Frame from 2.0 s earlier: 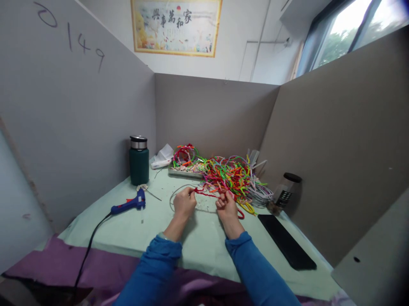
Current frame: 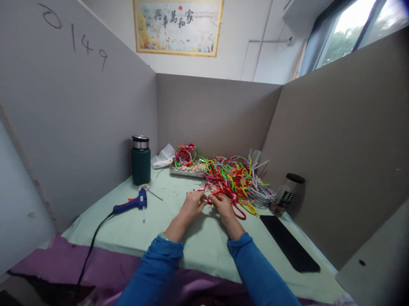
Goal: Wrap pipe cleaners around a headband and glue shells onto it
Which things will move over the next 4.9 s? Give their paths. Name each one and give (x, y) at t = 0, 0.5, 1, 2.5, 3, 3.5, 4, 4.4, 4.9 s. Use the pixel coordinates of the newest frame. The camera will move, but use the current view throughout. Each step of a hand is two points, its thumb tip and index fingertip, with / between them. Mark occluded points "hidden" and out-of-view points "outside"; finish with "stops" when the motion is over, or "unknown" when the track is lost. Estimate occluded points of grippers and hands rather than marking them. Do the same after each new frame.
red pipe cleaner: (213, 194) (211, 197) (208, 192) (206, 183) (207, 181) (209, 181) (208, 184) (208, 194) (205, 192)
left hand: (206, 203)/(208, 202) (208, 200)/(210, 199) (203, 194)/(205, 193) (201, 193)/(202, 197) (200, 196)/(202, 201) (202, 195)/(204, 195) (205, 197)/(208, 195) (204, 197)/(206, 199) (201, 195)/(205, 193)
right hand: (209, 195)/(211, 200) (212, 194)/(213, 195) (209, 195)/(208, 197) (209, 195)/(211, 191) (205, 198)/(205, 199) (206, 196)/(206, 198) (208, 195)/(207, 196) (208, 195)/(207, 196) (206, 198)/(205, 199)

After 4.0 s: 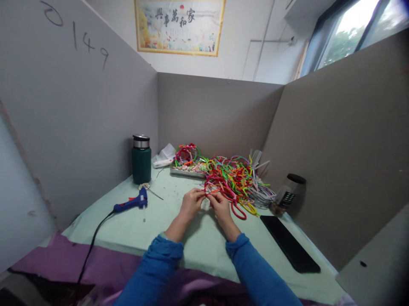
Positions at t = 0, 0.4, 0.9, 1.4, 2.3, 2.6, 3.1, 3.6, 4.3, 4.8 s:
thin metal headband: (203, 194) (202, 194) (202, 194) (202, 194) (191, 190) (197, 192) (204, 196) stops
red pipe cleaner: (209, 184) (209, 194) (205, 192) (206, 193) (203, 193) (205, 193) (208, 196) (207, 187) (206, 189) (208, 191)
left hand: (205, 196)/(208, 195) (204, 197)/(207, 199) (202, 195)/(205, 193) (202, 196)/(205, 195) (199, 195)/(200, 195) (202, 197)/(203, 198) (205, 196)/(209, 195) (199, 190)/(202, 189) (202, 193)/(204, 192) (203, 196)/(208, 195)
right hand: (209, 195)/(208, 196) (208, 195)/(208, 196) (207, 197)/(206, 198) (208, 198)/(205, 199) (208, 196)/(208, 201) (213, 192)/(213, 195) (213, 193)/(213, 196) (215, 193)/(216, 188) (206, 198)/(203, 196) (213, 192)/(213, 192)

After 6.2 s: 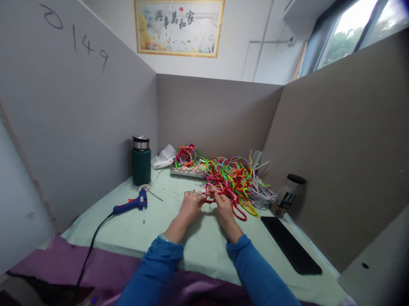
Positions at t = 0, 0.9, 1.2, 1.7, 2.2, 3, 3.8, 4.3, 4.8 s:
red pipe cleaner: (209, 198) (207, 192) (205, 189) (206, 192) (207, 190) (209, 193) (204, 191) (209, 199) (210, 198)
left hand: (204, 201)/(206, 202) (203, 195)/(205, 195) (200, 193)/(202, 195) (202, 196)/(206, 195) (201, 196)/(205, 195) (202, 195)/(206, 194) (199, 194)/(203, 193) (205, 201)/(207, 202) (207, 199)/(208, 198)
right hand: (215, 193)/(210, 191) (211, 195)/(209, 191) (213, 193)/(210, 197) (204, 200)/(202, 200) (204, 200)/(202, 203) (206, 198)/(205, 206) (205, 201)/(202, 202) (212, 195)/(210, 198) (215, 194)/(213, 191)

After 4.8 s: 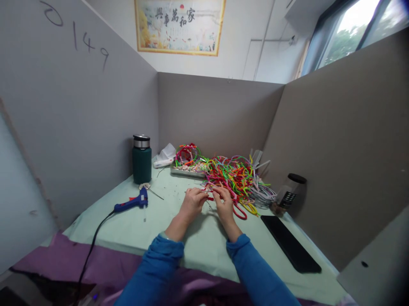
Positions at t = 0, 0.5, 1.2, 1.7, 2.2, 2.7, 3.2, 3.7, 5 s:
thin metal headband: (203, 193) (201, 192) (203, 194) (203, 194) (193, 192) (199, 191) (199, 192) (199, 193) (195, 186)
red pipe cleaner: (210, 196) (205, 190) (208, 191) (208, 191) (207, 193) (211, 199) (210, 197) (203, 189) (206, 190)
left hand: (207, 198)/(209, 197) (201, 192)/(204, 193) (202, 195)/(206, 193) (203, 195)/(206, 195) (200, 198)/(203, 200) (204, 203)/(206, 206) (205, 203)/(209, 206) (200, 193)/(203, 191) (200, 192)/(202, 193)
right hand: (216, 193)/(213, 190) (206, 199)/(202, 194) (207, 197)/(205, 203) (208, 197)/(206, 201) (206, 199)/(204, 200) (210, 197)/(209, 197) (212, 196)/(208, 193) (206, 201)/(202, 199) (207, 198)/(205, 201)

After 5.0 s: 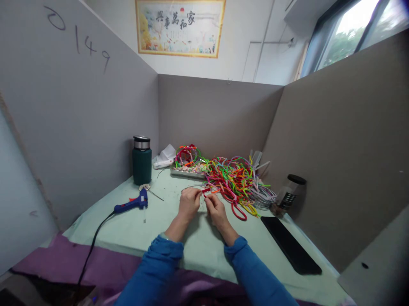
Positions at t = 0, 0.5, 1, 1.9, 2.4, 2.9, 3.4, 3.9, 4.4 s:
thin metal headband: (195, 187) (198, 187) (201, 193) (201, 196) (201, 194) (200, 192) (201, 193) (200, 194) (194, 192)
red pipe cleaner: (206, 191) (209, 198) (211, 199) (206, 193) (207, 192) (211, 197) (209, 195) (208, 188) (207, 206)
left hand: (200, 193)/(202, 194) (205, 201)/(205, 204) (207, 203)/(211, 203) (202, 195)/(205, 196) (200, 195)/(204, 194) (203, 200)/(206, 202) (206, 202)/(210, 200) (202, 195)/(204, 193) (204, 205)/(204, 206)
right hand: (207, 199)/(205, 202) (211, 197)/(209, 198) (211, 196)/(210, 200) (203, 203)/(201, 201) (208, 199)/(204, 199) (210, 197)/(208, 199) (210, 197)/(207, 196) (218, 192)/(214, 195) (212, 195)/(210, 201)

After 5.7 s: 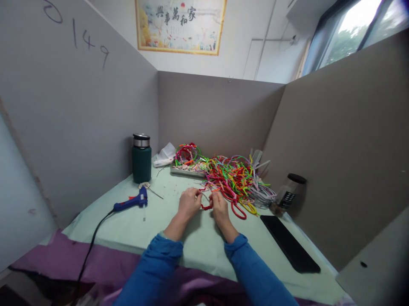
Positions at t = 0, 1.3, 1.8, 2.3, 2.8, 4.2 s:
thin metal headband: (202, 195) (203, 194) (203, 193) (194, 181) (198, 185) (202, 194)
red pipe cleaner: (206, 207) (207, 192) (207, 194) (206, 193) (209, 199) (205, 192)
left hand: (202, 196)/(203, 199) (204, 195)/(208, 192) (203, 193)/(207, 195) (201, 197)/(205, 199) (205, 203)/(207, 205) (202, 194)/(206, 196)
right hand: (215, 193)/(211, 200) (206, 199)/(204, 198) (207, 198)/(206, 201) (208, 198)/(207, 205) (211, 195)/(209, 198) (204, 201)/(202, 200)

